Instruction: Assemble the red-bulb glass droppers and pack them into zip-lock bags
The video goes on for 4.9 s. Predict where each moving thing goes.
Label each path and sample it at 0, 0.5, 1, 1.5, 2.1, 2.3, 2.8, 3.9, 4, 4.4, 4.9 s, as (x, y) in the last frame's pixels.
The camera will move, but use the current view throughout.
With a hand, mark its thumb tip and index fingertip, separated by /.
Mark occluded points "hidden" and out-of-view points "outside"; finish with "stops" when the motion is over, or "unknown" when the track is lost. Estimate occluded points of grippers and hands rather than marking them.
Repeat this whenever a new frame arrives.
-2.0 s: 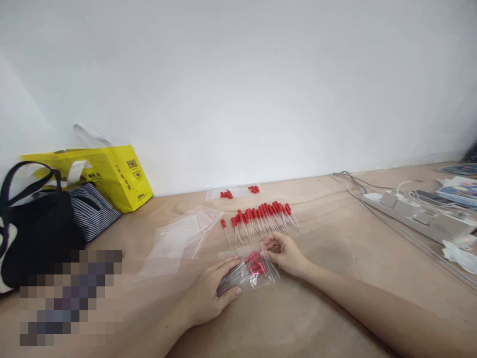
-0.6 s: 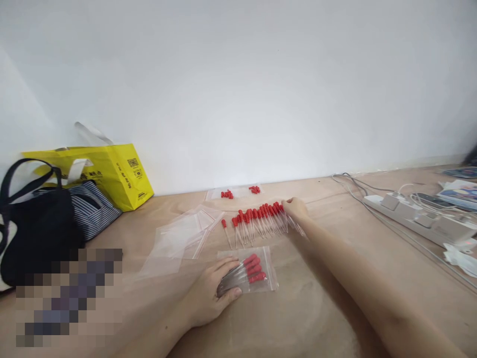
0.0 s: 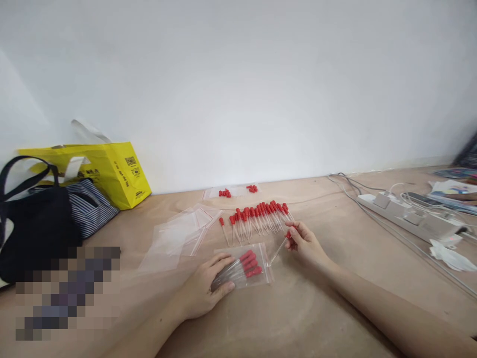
clear zip-lock bag: (242, 268) (244, 267) (244, 266) (243, 266) (242, 265) (242, 268) (238, 277) (216, 239) (217, 238) (216, 237) (219, 234)
red-bulb glass dropper: (280, 248) (282, 247) (264, 265) (252, 274) hidden hidden hidden hidden hidden hidden hidden
left hand: (231, 283)/(237, 260) (232, 283)/(237, 261) (234, 282)/(238, 257) (235, 283)/(239, 258) (235, 282)/(239, 257) (235, 282)/(238, 256) (224, 293)/(234, 266) (205, 262)/(212, 258) (205, 260)/(210, 257) (204, 256)/(208, 258) (216, 253)/(220, 252)
right hand: (289, 226)/(287, 226) (292, 227)/(289, 227) (274, 264)/(274, 262) (268, 274)/(263, 271) (266, 264)/(263, 261) (265, 267)/(263, 278) (269, 264)/(256, 258) (233, 243)/(238, 248) (234, 242)/(238, 248) (234, 243)/(238, 248) (230, 244)/(235, 249)

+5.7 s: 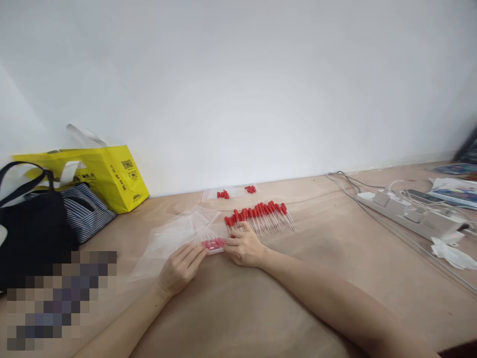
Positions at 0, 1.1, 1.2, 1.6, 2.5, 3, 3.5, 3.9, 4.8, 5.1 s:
clear zip-lock bag: hidden hidden hidden (175, 237) (240, 271) (243, 268) (245, 268) (241, 268) (246, 273) (250, 277)
left hand: (201, 256)/(211, 254) (196, 253)/(207, 249) (196, 248)/(207, 246) (184, 245)/(179, 232) (233, 302)/(246, 265) (246, 303)/(254, 260) (249, 289)/(254, 260) (209, 267)/(223, 263) (251, 306)/(257, 265) (246, 304)/(252, 265)
right hand: (226, 248)/(230, 252) (227, 241)/(226, 245) (233, 244)/(229, 246) (270, 256)/(265, 258) (272, 258)/(269, 257) (272, 266)/(263, 264) (277, 276)/(261, 279) (273, 275)/(253, 274) (266, 247)/(262, 250) (255, 219)/(256, 219)

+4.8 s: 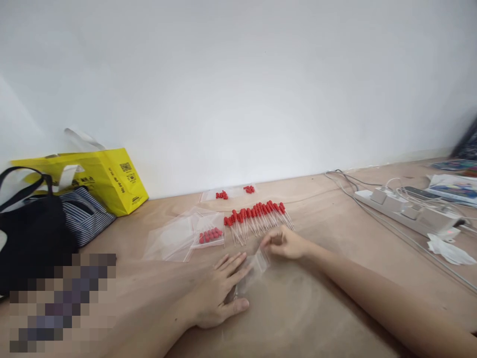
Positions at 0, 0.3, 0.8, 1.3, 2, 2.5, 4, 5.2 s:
red-bulb glass dropper: hidden (259, 217) (259, 211) (280, 243) (263, 259) (259, 269) (243, 276) (243, 269)
red-bulb glass dropper: hidden hidden hidden hidden hidden hidden (262, 217) (258, 263)
left hand: (248, 306)/(255, 266) (244, 304)/(250, 266) (244, 302)/(250, 266) (244, 298)/(250, 262) (246, 290)/(249, 264) (241, 295)/(245, 261) (240, 296)/(245, 268) (239, 289)/(246, 263)
right hand: (264, 247)/(260, 250) (254, 219)/(254, 220) (259, 213)/(259, 217) (280, 235)/(284, 228) (270, 255)/(266, 252) (272, 261)/(269, 254) (255, 209)/(258, 214) (269, 258)/(265, 257)

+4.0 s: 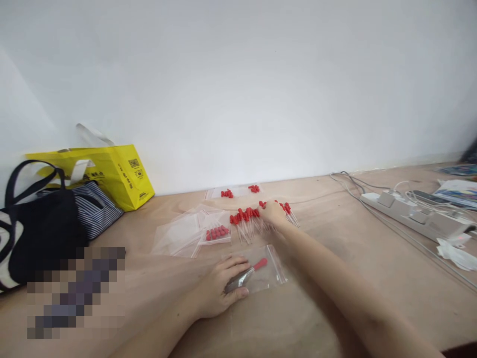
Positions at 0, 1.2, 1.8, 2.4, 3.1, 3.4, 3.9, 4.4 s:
red-bulb glass dropper: (250, 272) (250, 266) (247, 264) (245, 267) (248, 264) stops
red-bulb glass dropper: (268, 216) (264, 260) (251, 268) (249, 271) (252, 268) stops
red-bulb glass dropper: hidden hidden hidden (246, 218) (290, 240) (277, 250) (259, 271) (253, 270)
right hand: (261, 208)/(263, 212) (276, 256)/(272, 255) (273, 242)/(272, 245) (239, 210)/(241, 210) (300, 220)/(299, 222) (290, 233)/(292, 234) (274, 266)/(273, 265) (271, 241)/(272, 243)

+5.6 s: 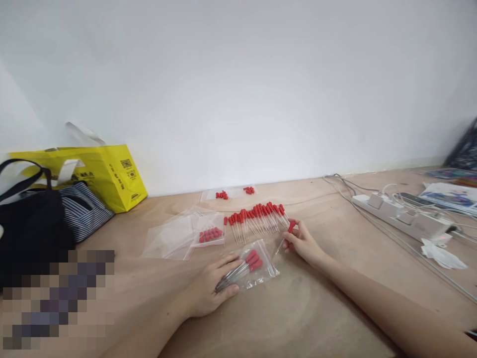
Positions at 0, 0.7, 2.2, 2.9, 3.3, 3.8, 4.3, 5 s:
red-bulb glass dropper: hidden (246, 271) (236, 272) (240, 269) (241, 268) (241, 267) hidden hidden
red-bulb glass dropper: (283, 241) (259, 267) (240, 275) (244, 272) (244, 271) (244, 270) hidden hidden
red-bulb glass dropper: hidden hidden (231, 227) (274, 231) (279, 243) (260, 266) (248, 269) hidden
right hand: (282, 232)/(287, 221) (270, 268)/(264, 266) (221, 219)/(223, 220) (287, 213)/(287, 218) (292, 225)/(291, 232) (272, 261)/(272, 259) (265, 269)/(267, 259) (260, 269)/(261, 267)

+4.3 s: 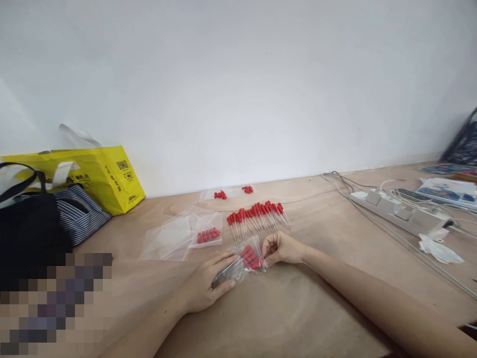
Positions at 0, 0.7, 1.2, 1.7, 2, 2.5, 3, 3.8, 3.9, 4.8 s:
clear zip-lock bag: (240, 263) (239, 263) (239, 264) (240, 271) (233, 263) (222, 252) (226, 249) (225, 245) stops
right hand: (264, 269)/(266, 258) (259, 269)/(260, 267) (260, 265)/(256, 265) (264, 256)/(255, 258) (258, 259)/(252, 262) (243, 258)/(240, 259) (244, 256)/(247, 259) (243, 254)/(246, 257) (242, 254)/(244, 257) (237, 257)/(241, 260)

